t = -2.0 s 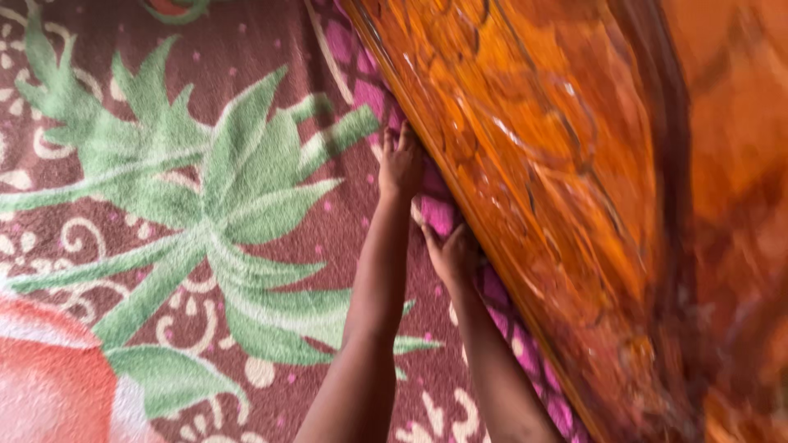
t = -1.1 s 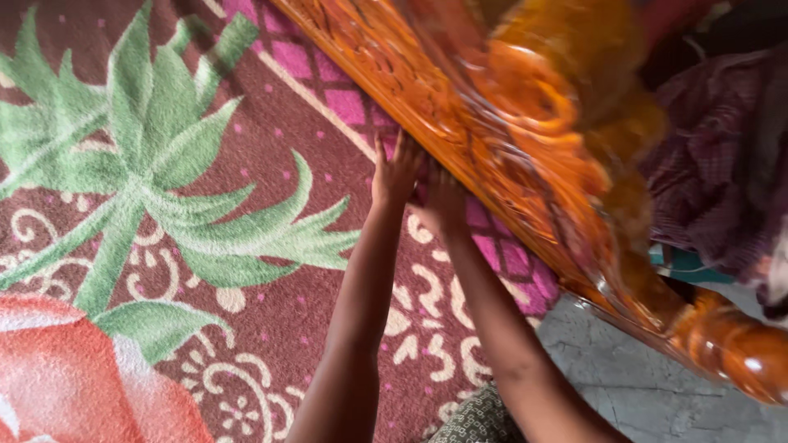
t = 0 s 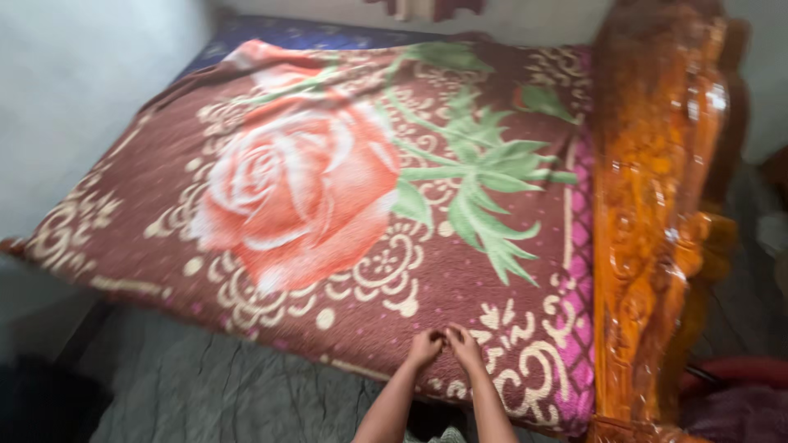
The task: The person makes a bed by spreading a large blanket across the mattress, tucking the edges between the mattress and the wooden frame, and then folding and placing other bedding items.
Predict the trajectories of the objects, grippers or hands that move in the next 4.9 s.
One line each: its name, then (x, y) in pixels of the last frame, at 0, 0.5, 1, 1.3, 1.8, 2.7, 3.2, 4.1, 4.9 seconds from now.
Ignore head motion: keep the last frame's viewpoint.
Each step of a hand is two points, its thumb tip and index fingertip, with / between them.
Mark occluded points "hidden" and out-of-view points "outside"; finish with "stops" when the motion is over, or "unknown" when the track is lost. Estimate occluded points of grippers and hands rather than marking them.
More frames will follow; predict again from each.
maroon rose-print blanket: (363, 197) (363, 197) (363, 197) (363, 197) (363, 197) (363, 197) (363, 197) (363, 197) (285, 41)
left hand: (445, 334)/(448, 331) (334, 313)/(338, 308) (176, 334)/(181, 330) (149, 330)/(155, 324) (93, 212)/(106, 206) (114, 27)/(129, 32) outside outside (248, 67)/(249, 59)
right hand: (445, 330)/(450, 324) (330, 304)/(326, 303) (166, 334)/(167, 336) (140, 325)/(140, 331) (93, 205)/(100, 207) outside/(118, 0) outside outside (255, 57)/(259, 54)

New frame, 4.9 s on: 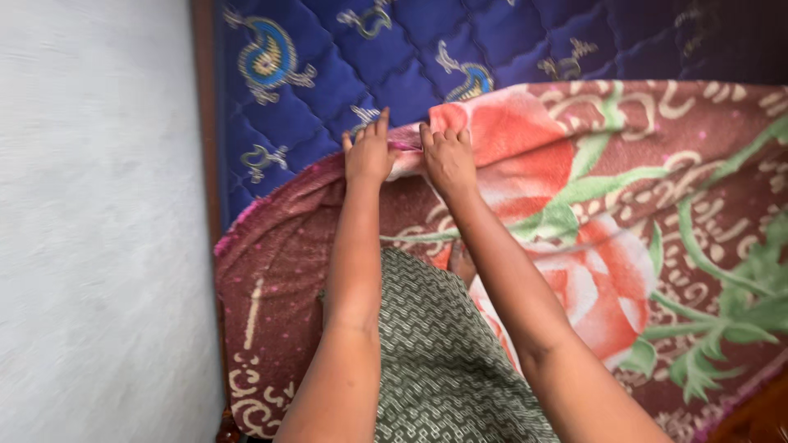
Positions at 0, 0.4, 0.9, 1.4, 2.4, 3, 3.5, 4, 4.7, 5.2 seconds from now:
maroon rose-print blanket: (579, 265) (619, 302) (674, 391) (664, 428) outside outside outside outside (648, 159) (547, 161)
left hand: (397, 153)/(383, 108) (409, 175)/(399, 162) (218, 247)/(246, 248) (122, 165)/(145, 163) (566, 165)/(608, 113) (544, 57)/(506, 106) outside outside (347, 129)/(337, 122) (298, 187)/(292, 185)
right hand: (426, 152)/(425, 122) (474, 178)/(479, 170) (426, 215)/(399, 170) (424, 195)/(426, 171) (696, 323)/(723, 272) (569, 117)/(567, 87) (574, 79)/(564, 24) outside (398, 20)/(388, 11) (343, 104)/(316, 76)

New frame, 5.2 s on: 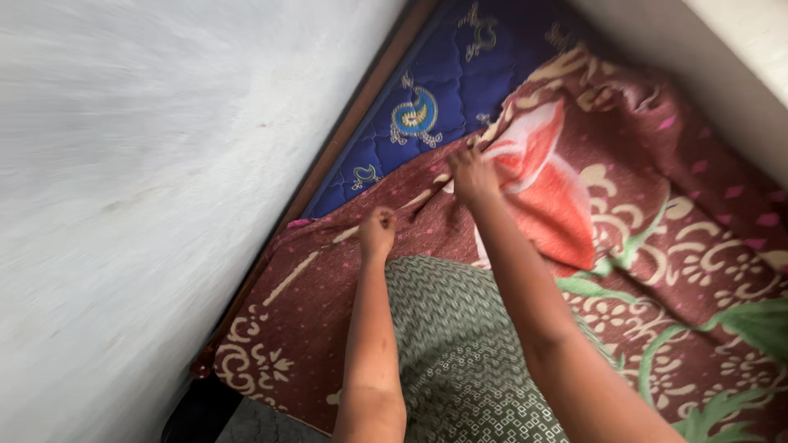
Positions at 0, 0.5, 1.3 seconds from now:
maroon rose-print blanket: (579, 283) (532, 265) (509, 247)
left hand: (395, 216)/(392, 212) (428, 227)/(429, 201) (382, 167)/(354, 130)
right hand: (457, 178)/(447, 152) (436, 152)/(439, 146) (383, 158)/(369, 121)

